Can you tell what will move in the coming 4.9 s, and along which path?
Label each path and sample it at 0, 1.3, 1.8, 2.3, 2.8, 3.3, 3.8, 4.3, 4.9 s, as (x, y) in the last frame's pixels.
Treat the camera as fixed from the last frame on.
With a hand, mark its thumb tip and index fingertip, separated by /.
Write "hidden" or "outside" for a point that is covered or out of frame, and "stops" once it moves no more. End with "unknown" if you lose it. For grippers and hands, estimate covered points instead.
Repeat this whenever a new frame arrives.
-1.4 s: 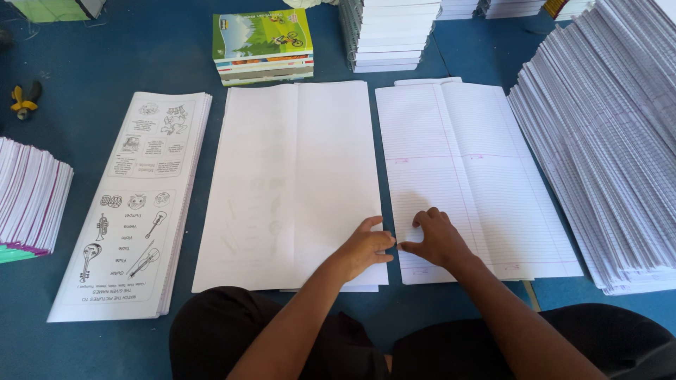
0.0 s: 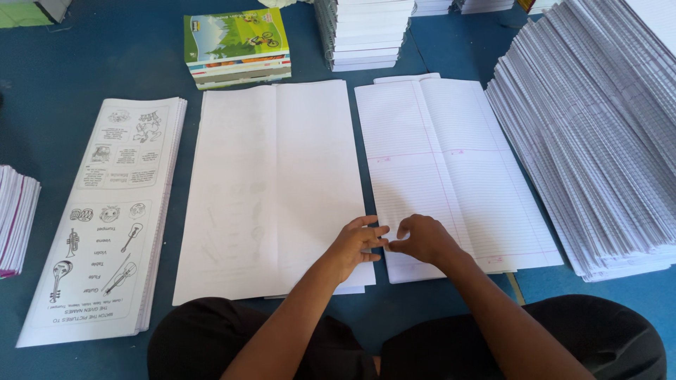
folded section of ruled paper: (660, 17) (660, 17) (660, 17) (660, 17) (660, 17) (660, 17) outside outside (614, 79)
left hand: (377, 234)/(375, 219) (381, 233)/(382, 222) (385, 210)/(389, 207) (407, 190)/(396, 202) (398, 200)/(396, 208) (400, 203)/(395, 213) (402, 203)/(398, 211) (402, 203)/(398, 208) (394, 201)/(396, 207)
right hand: (391, 250)/(405, 241) (409, 231)/(415, 235) (410, 223)/(426, 229) (416, 217)/(425, 216) (511, 133)/(522, 122) (658, 109)/outside (665, 109)/outside outside (575, 52)/(593, 35)

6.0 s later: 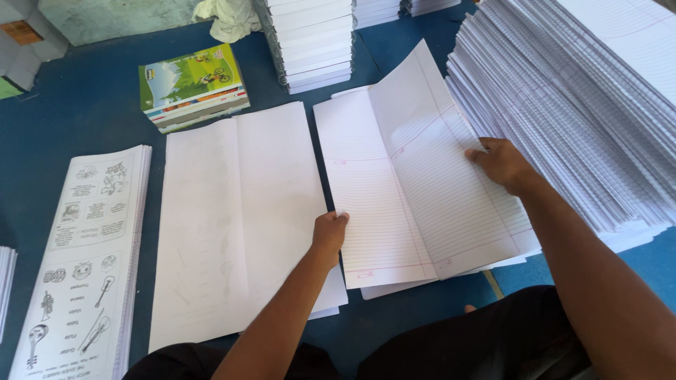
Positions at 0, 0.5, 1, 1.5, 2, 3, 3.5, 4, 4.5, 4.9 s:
large ruled paper sheets with centre crease: (389, 185) (388, 182) (390, 180) (394, 173) (417, 163) (421, 170) (419, 174) (416, 181) stops
left hand: (346, 213)/(354, 220) (348, 212)/(355, 219) (353, 207)/(361, 214) (394, 177)/(399, 187) (438, 177)/(439, 186) (379, 206)/(384, 206) (373, 204)/(382, 199) (390, 219)/(391, 214) (378, 210)/(382, 216) (384, 214)/(384, 215)
right hand: (467, 153)/(476, 150) (470, 153)/(480, 148) (470, 154)/(477, 153) (466, 162)/(470, 164) (462, 169)/(461, 177) (456, 173)/(451, 167) (453, 176)/(448, 173) (450, 163)/(448, 178) (441, 189)/(443, 192) (436, 188)/(443, 190)

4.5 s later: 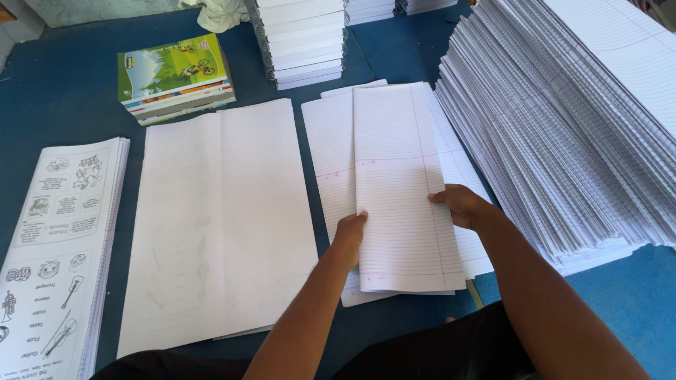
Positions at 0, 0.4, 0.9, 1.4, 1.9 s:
left hand: (365, 213)/(370, 219) (371, 217)/(372, 218) (370, 215)/(370, 217) (377, 241)/(367, 232) (378, 236)/(372, 222)
right hand: (430, 193)/(433, 196) (426, 192)/(433, 194) (432, 176)/(439, 189) (419, 191)/(425, 189) (418, 189)/(429, 171)

